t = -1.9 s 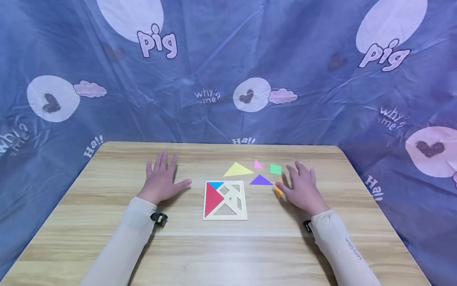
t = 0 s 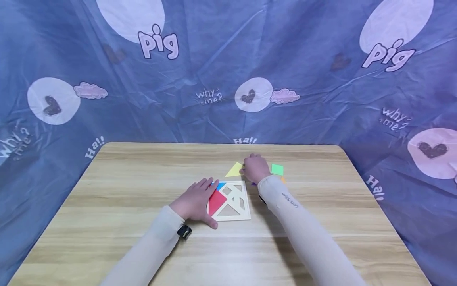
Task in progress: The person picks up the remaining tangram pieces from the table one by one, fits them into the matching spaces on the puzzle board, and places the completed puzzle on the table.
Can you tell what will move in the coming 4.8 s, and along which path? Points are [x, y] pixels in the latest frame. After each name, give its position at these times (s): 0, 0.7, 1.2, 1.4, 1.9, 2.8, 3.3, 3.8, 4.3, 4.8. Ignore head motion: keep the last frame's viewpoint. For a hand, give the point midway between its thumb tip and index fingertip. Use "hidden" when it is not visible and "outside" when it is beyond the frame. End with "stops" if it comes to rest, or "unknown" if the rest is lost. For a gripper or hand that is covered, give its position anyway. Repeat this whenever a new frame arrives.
large yellow triangle piece: [236, 170] [236, 170] [237, 171] [235, 165] [238, 166] [251, 169] [249, 177] [247, 180] [246, 183] [245, 192]
right hand: [248, 172] [247, 176] [248, 172] [247, 168] [250, 168] [264, 173] [262, 180] [259, 183] [260, 186] [256, 193]

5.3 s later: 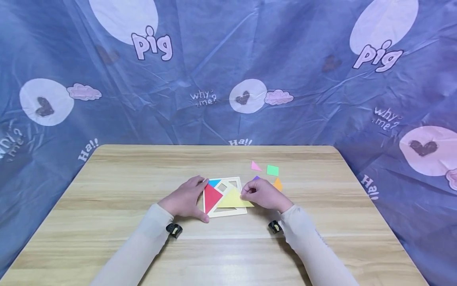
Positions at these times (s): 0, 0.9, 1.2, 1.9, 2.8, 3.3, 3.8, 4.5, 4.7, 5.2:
large yellow triangle piece: [234, 200] [231, 208] stops
right hand: [247, 200] [242, 207] [242, 209] [242, 210] [259, 190] [282, 180] [280, 183] [281, 191] stops

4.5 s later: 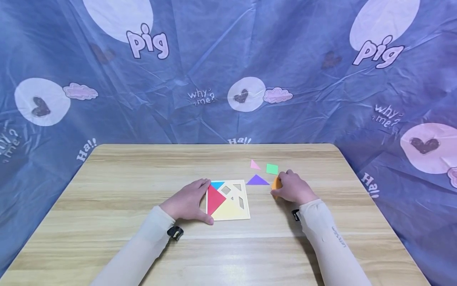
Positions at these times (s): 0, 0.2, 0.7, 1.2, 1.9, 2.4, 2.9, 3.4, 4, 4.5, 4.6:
orange parallelogram piece: [276, 186] [276, 186] [276, 185] [276, 184] [277, 184] [275, 184] [275, 191] [265, 187] [258, 184] [251, 184] [249, 185]
right hand: [281, 191] [281, 190] [282, 189] [283, 188] [284, 189] [284, 188] [280, 187] [273, 185] [266, 182] [259, 183] [257, 184]

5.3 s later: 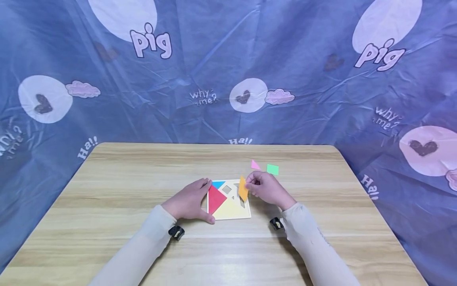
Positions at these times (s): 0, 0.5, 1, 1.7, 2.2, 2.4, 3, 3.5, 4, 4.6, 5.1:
orange parallelogram piece: [243, 189] [242, 195] [242, 201] stops
green square piece: [273, 169] [273, 169] [273, 169] [273, 169] [273, 169] [273, 169] [273, 169] [273, 170] [274, 178] stops
right hand: [251, 188] [248, 192] [247, 198] [249, 202] [248, 202] [249, 201] [279, 176] [278, 179] [284, 178] [284, 181] [284, 184]

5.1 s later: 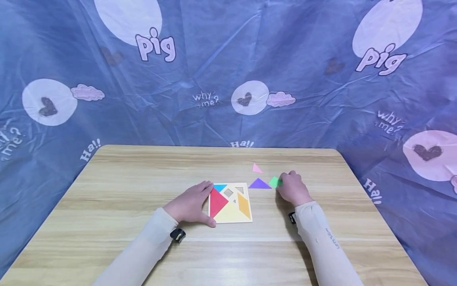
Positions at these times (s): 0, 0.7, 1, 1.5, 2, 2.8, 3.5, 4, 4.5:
green square piece: [275, 183] [277, 186] [278, 189] [278, 186] [269, 178] [258, 177] [240, 182] [228, 191] [227, 191]
right hand: [286, 187] [288, 192] [291, 192] [289, 187] [282, 179] [269, 179] [250, 184] [240, 191] [243, 193]

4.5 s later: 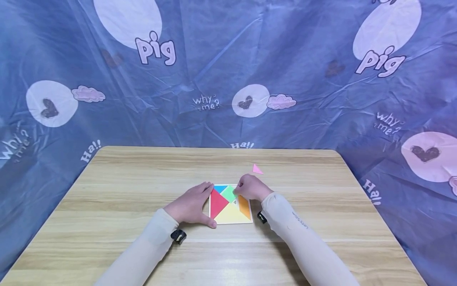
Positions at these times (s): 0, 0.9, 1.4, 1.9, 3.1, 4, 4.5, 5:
small pink triangle piece: [256, 170] [256, 170] [256, 170] [256, 170] [257, 169] [264, 175] [274, 182] [273, 185]
right hand: [244, 194] [240, 194] [241, 193] [237, 195] [264, 179] [272, 181] [282, 188] [280, 186]

